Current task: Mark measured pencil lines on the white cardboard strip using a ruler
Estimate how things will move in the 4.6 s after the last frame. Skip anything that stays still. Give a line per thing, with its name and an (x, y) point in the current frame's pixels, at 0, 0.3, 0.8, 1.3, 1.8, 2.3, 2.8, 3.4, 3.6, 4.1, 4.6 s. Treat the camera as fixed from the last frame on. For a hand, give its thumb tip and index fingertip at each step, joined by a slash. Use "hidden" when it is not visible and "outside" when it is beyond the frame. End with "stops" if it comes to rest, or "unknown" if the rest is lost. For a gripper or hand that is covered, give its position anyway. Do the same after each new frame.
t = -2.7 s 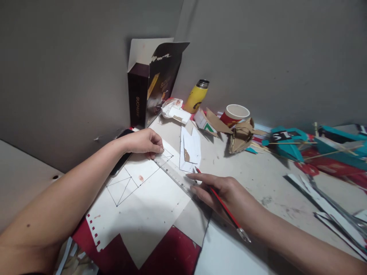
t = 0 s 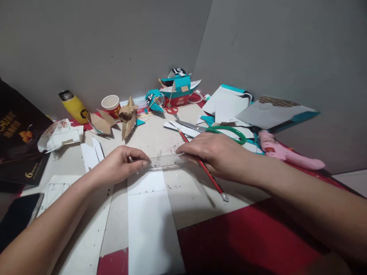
clear plastic ruler: (167, 160) (165, 158) (164, 146) (171, 154) (166, 158) stops
red pencil: (203, 166) (198, 161) (226, 174) (201, 153) (203, 157) (201, 159) stops
left hand: (149, 164)/(150, 169) (157, 165)/(157, 172) (149, 150)/(148, 152) (165, 154)/(159, 167) (151, 158)/(152, 164) (156, 159)/(160, 161) stops
right hand: (185, 154)/(181, 159) (177, 150)/(176, 154) (193, 150)/(180, 145) (183, 145)/(180, 139) (183, 147)/(186, 150) (182, 150)/(185, 154) (181, 153)/(187, 157) stops

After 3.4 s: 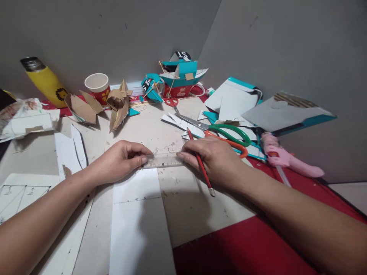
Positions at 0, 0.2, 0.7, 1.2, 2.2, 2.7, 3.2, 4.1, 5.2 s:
clear plastic ruler: (165, 160) (165, 160) (166, 160) (165, 160) (148, 158) (146, 164) (147, 165) (148, 161) (141, 160)
red pencil: (201, 163) (200, 162) (201, 161) (200, 162) (204, 169) (197, 174) (195, 227) (189, 234) (187, 221)
white cardboard strip: (140, 224) (140, 224) (140, 224) (140, 224) (140, 224) (140, 224) (142, 240) (149, 235) (152, 236)
left hand: (150, 159)/(155, 161) (150, 159)/(154, 161) (151, 160)/(154, 160) (150, 159)/(154, 161) (147, 193)/(135, 193) (140, 196)/(133, 192) (141, 207)/(145, 178) (140, 200)/(146, 174) (139, 195)/(144, 172)
right hand: (180, 155)/(186, 160) (179, 155)/(184, 159) (179, 155)/(184, 158) (180, 155)/(184, 157) (185, 159)/(178, 154) (180, 167)/(174, 162) (173, 218)/(175, 216) (175, 237)/(172, 232) (178, 217)/(177, 223)

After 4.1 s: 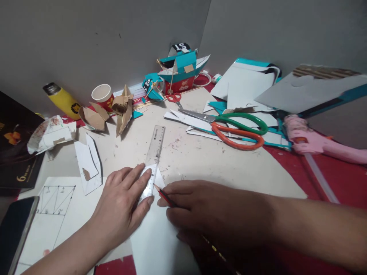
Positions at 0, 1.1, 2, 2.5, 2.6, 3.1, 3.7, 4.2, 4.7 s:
clear plastic ruler: (153, 160) (147, 160) (149, 161) (148, 160) (147, 160) (147, 160) (140, 170) (136, 176) (172, 185)
red pencil: (194, 227) (191, 215) (195, 213) (195, 210) (195, 206) (197, 194) (177, 196) (156, 161) (200, 180)
white cardboard strip: (161, 228) (164, 228) (168, 236) (173, 237) (175, 234) (176, 232) (180, 225) (174, 232) (168, 197)
left hand: (148, 196)/(152, 172) (147, 192)/(149, 170) (148, 195)/(154, 170) (147, 194)/(142, 167) (146, 193)/(139, 169) (137, 187)/(135, 174) (145, 202)/(133, 184) (136, 199)/(130, 188) (126, 227)/(125, 192)
right hand: (180, 228)/(178, 225) (183, 211)/(182, 216) (182, 206)/(178, 208) (180, 205)/(182, 208) (178, 201)/(179, 203) (174, 184)/(171, 182) (160, 186)/(148, 179) (150, 159)/(150, 162) (179, 181)/(171, 165)

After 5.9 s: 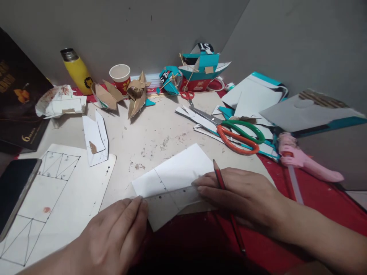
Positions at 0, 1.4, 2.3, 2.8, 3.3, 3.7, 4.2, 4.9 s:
red pencil: (229, 206) (203, 181) (207, 183) stops
white cardboard strip: (175, 183) (181, 193) (178, 195) (179, 194) stops
left hand: (132, 228)/(147, 212) (162, 243)/(158, 202) (152, 248)/(149, 205) (144, 235)/(148, 199) (150, 239)/(149, 198) (150, 236)/(147, 199) (149, 234)/(147, 200) (146, 228)/(148, 197)
right hand: (211, 194)/(195, 192) (188, 177)/(178, 172) (189, 174)/(180, 176) unknown

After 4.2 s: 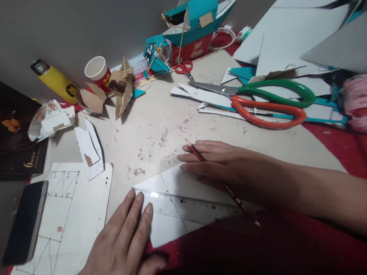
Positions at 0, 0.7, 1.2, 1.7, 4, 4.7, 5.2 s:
left hand: (160, 250)/(151, 211) (156, 243)/(151, 209) (155, 242)/(152, 209) (158, 243)/(157, 210) (154, 238)/(155, 209) (154, 241)/(155, 209) (156, 242)/(155, 209)
right hand: (197, 173)/(177, 170) (196, 177)/(183, 179) stops

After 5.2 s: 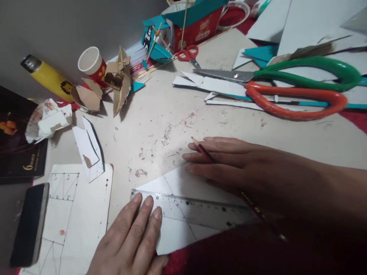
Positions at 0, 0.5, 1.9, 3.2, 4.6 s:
white cardboard strip: (196, 205) (196, 205) (196, 205) (195, 205) (176, 242)
right hand: (214, 183)/(185, 173) (215, 181)/(186, 172) (212, 184)/(185, 172) (214, 186)/(188, 174) (230, 205)/(191, 210)

